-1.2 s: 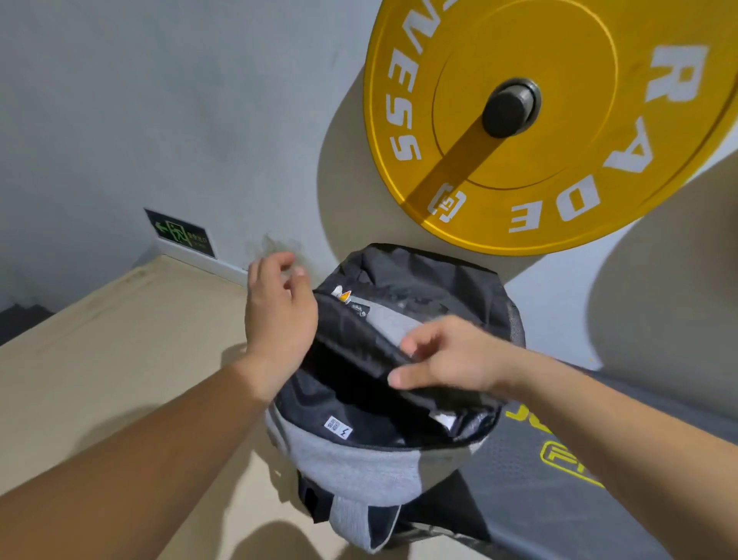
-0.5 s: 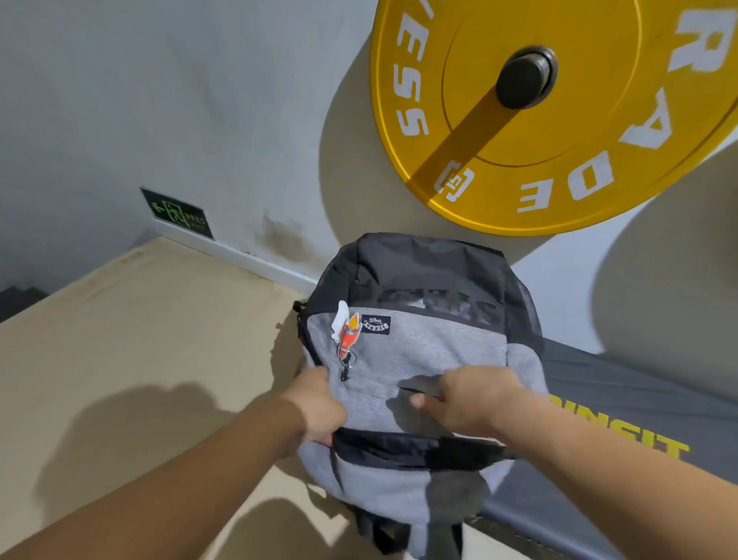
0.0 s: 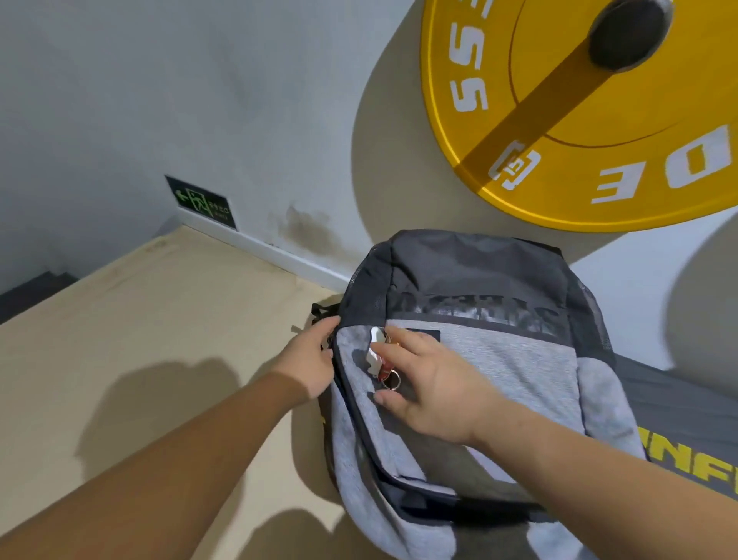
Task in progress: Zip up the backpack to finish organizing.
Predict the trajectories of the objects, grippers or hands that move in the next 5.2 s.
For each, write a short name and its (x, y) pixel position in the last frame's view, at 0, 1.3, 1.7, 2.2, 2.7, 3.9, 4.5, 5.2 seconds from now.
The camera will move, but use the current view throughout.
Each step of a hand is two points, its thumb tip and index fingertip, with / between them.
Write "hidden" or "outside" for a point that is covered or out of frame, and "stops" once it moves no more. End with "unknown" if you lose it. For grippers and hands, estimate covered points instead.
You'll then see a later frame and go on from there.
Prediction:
gray and black backpack: (479, 387) (470, 389) (472, 402) (479, 408) (461, 414) (474, 404) (456, 393) (430, 380)
left hand: (331, 350)/(343, 320) (332, 475)/(322, 499) (394, 533)/(388, 540) (393, 516)/(411, 498) (328, 459)/(330, 459) (585, 485)/(557, 485) (534, 464)/(499, 482) (492, 463)/(475, 383)
right hand: (376, 392)/(371, 341) (370, 442)/(347, 417) (395, 470)/(366, 461) (412, 516)/(423, 533) (504, 525)/(519, 540) (587, 468)/(625, 491) (593, 407)/(614, 425) (525, 404)/(547, 381)

